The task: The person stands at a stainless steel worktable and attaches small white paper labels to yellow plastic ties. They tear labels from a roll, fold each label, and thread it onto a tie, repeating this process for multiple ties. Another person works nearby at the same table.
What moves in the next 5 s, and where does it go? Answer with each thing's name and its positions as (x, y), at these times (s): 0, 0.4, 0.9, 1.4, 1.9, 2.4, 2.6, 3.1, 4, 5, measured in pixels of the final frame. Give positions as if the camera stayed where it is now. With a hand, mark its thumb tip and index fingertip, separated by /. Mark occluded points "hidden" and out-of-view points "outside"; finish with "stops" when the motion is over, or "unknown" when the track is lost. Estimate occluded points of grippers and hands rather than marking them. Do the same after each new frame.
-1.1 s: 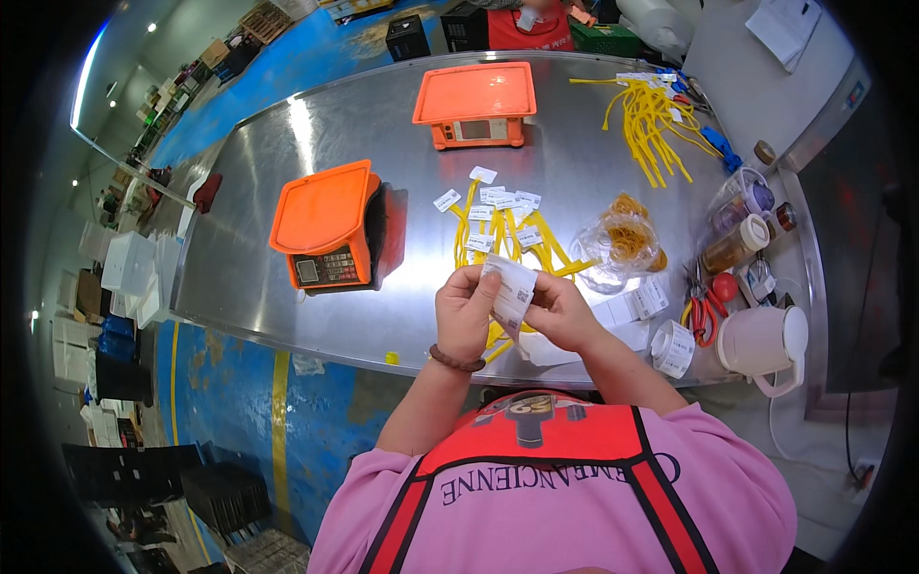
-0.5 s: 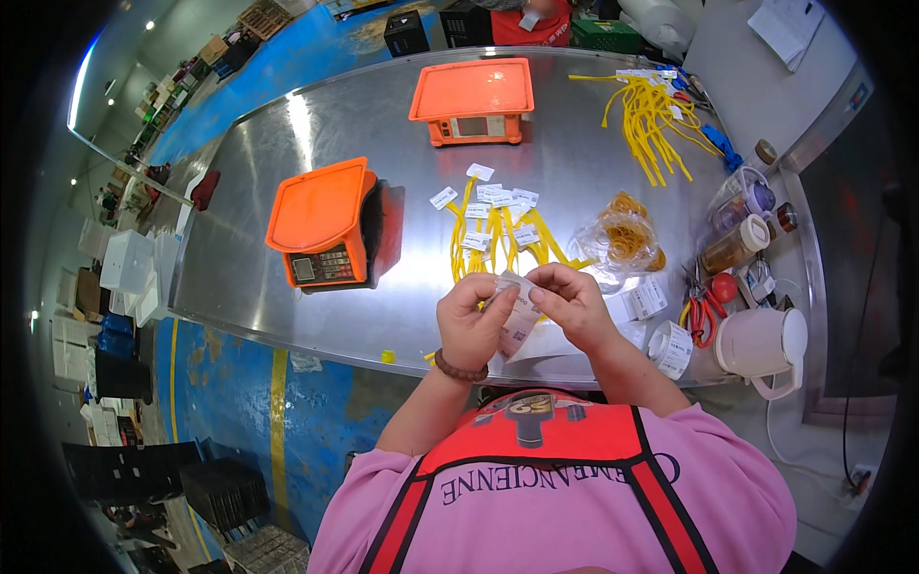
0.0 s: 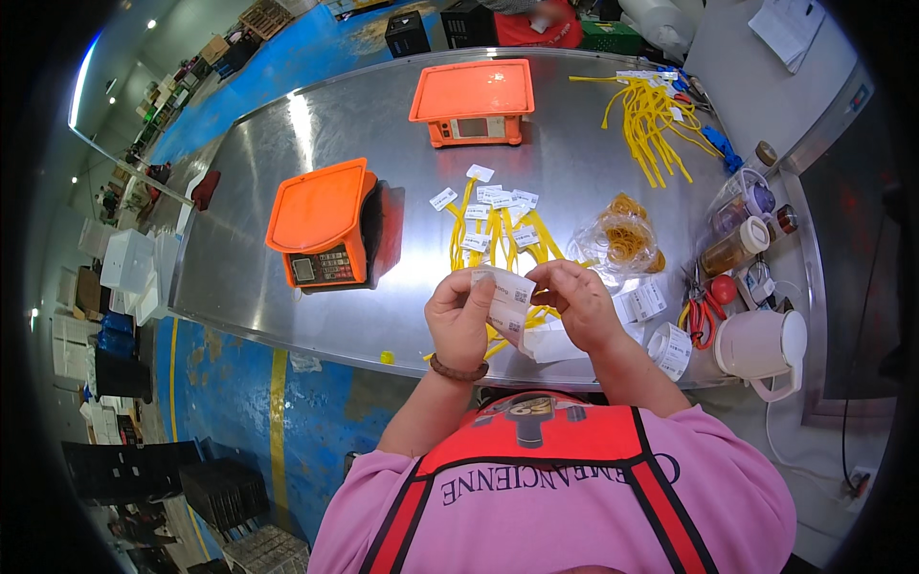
long white label strip: (549, 343) (548, 345) (548, 342) (563, 345) (531, 355) (511, 333) (501, 318) (422, 398) (303, 425) (242, 419)
single yellow tie with white label: (549, 287) (542, 280) (538, 284) (537, 269) (531, 289) (497, 295) (476, 260) (489, 239) (463, 230) (510, 315)
bunch of labeled yellow ties: (498, 238) (498, 238) (498, 238) (498, 238) (498, 238) (498, 238) (498, 238) (498, 238) (472, 275) (554, 301)
left hand: (487, 285)/(488, 281) (495, 287)/(495, 283) (498, 287)/(496, 288) (519, 306)/(509, 312) (492, 323)/(492, 284) (428, 263)/(437, 262) (372, 234)/(380, 243) (180, 360)/(176, 311) (112, 481)/(107, 461) (87, 421)/(91, 418)
right hand: (548, 276)/(532, 276) (543, 282)/(539, 282) (544, 292)/(542, 293) (536, 266)/(535, 269) (528, 290)/(532, 286) (527, 312)/(521, 304) (544, 282)/(539, 276) (550, 273)/(556, 256) (490, 260)/(526, 234) (601, 304)/(585, 278)

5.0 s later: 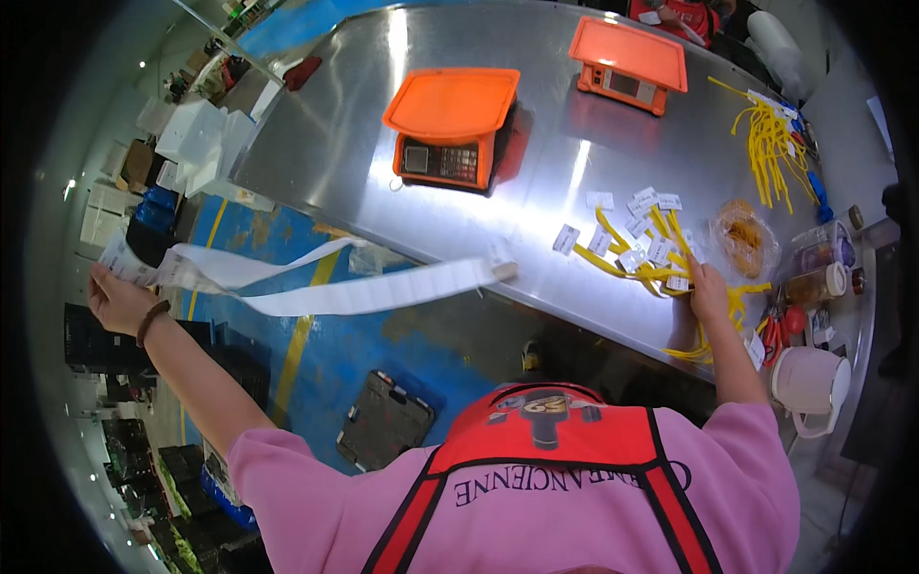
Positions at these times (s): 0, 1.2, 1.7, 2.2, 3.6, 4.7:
long white label strip: (302, 298) (381, 380) (432, 363) (440, 374) (453, 381) (453, 382)
bunch of labeled yellow ties: (675, 265) (389, 277) hidden hidden hidden hidden
orange plastic bag: hidden hidden (502, 197) (513, 196) (480, 246) (486, 251)
left hand: (97, 262)/(104, 261) (293, 342)/(311, 333) (427, 378)/(438, 378) (455, 382)/(465, 382) (485, 385)/(490, 387) (487, 384)/(493, 386)
right hand: (699, 288)/(693, 258) (469, 366)/(473, 365) (522, 252)/(530, 233) (514, 203)/(525, 180) (495, 250)/(501, 245) (496, 211)/(498, 206)

